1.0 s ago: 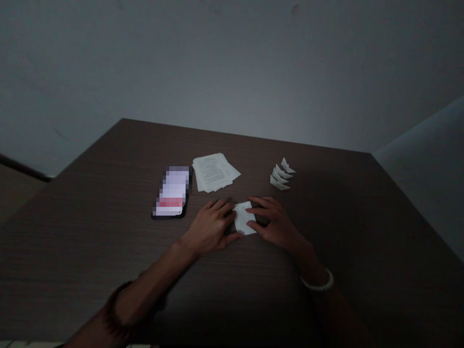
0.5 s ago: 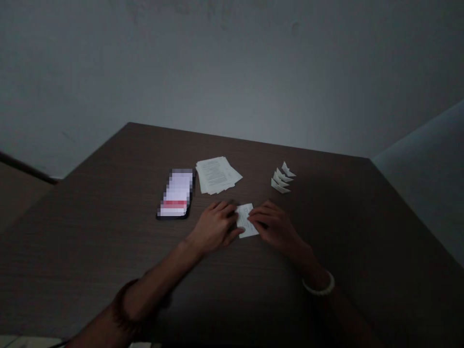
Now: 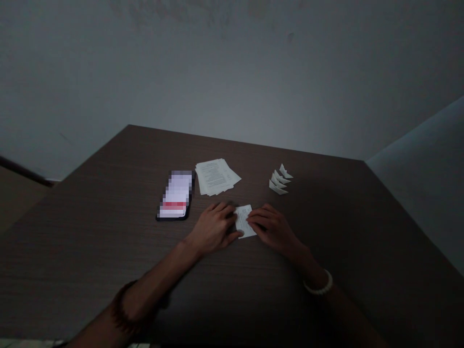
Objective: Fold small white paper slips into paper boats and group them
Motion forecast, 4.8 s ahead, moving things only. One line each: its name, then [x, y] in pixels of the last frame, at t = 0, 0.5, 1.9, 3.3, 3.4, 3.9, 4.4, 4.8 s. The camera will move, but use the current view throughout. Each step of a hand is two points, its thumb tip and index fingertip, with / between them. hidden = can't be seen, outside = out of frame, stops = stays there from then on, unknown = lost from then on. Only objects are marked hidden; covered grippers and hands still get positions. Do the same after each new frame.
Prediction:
right hand: [251, 222]/[247, 224] [256, 229]/[241, 223] [256, 226]/[253, 224] [256, 226]/[253, 219] [256, 225]/[253, 219] [257, 226]/[253, 215] [257, 226]/[252, 211] [257, 223]/[251, 208]

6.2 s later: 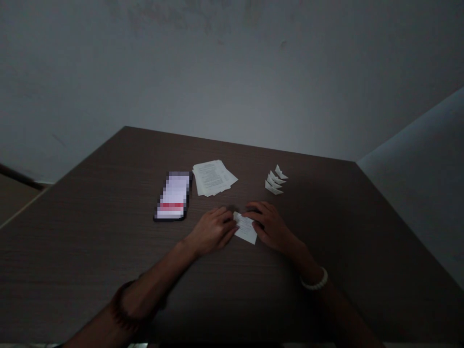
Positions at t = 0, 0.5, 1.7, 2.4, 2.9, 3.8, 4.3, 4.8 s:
folded white printed paper slip: [246, 227] [245, 226] [247, 226] [245, 225] [245, 228] [241, 226] [241, 220] [241, 217]
left hand: [237, 229]/[234, 228] [238, 233]/[237, 229] [237, 231]/[237, 227] [237, 232]/[239, 225] [236, 231]/[239, 221] [234, 219]/[235, 222] [232, 218]/[235, 221] [231, 218]/[234, 219]
right hand: [256, 222]/[243, 216] [244, 214]/[244, 210] [262, 214]/[261, 209] [246, 223]/[245, 214] [245, 226]/[247, 218] [243, 218]/[240, 219] [254, 215]/[252, 216] [253, 219]/[247, 213]

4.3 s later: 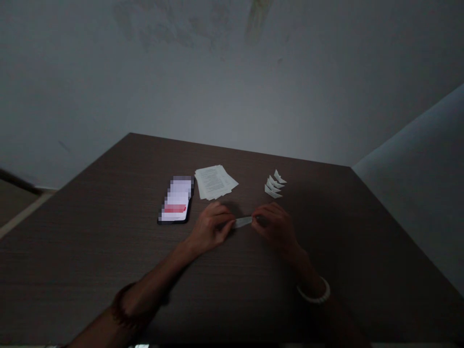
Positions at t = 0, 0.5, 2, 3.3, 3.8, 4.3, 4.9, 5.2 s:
folded white printed paper slip: [243, 222] [243, 220] [243, 211] [241, 221] [236, 220] [237, 216] [242, 214] [241, 210]
left hand: [234, 221]/[237, 224] [233, 220]/[236, 221] [229, 212]/[230, 207] [233, 217]/[235, 208] [232, 215]/[234, 204] [234, 217]/[234, 205] [230, 211]/[228, 202] [225, 206]/[225, 199]
right hand: [255, 217]/[253, 219] [254, 221]/[248, 216] [254, 211]/[252, 209] [249, 216]/[244, 214] [241, 222]/[238, 216] [237, 225]/[236, 219] [255, 212]/[252, 218] [257, 212]/[257, 213]

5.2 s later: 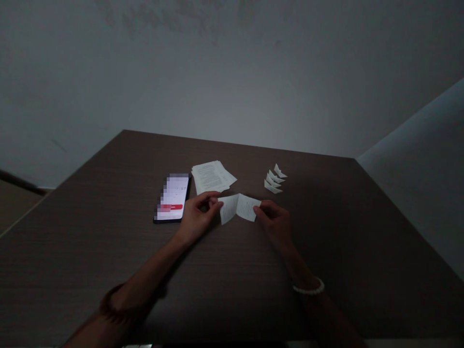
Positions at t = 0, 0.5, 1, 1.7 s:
folded white printed paper slip: [239, 207] [240, 201] [240, 210] [237, 221]
left hand: [222, 203]/[221, 196] [225, 209]/[229, 208] [223, 207]/[225, 207] [230, 211]/[231, 208]
right hand: [255, 208]/[256, 210] [257, 212]/[257, 210] [250, 220]/[248, 210] [246, 215]/[244, 217]

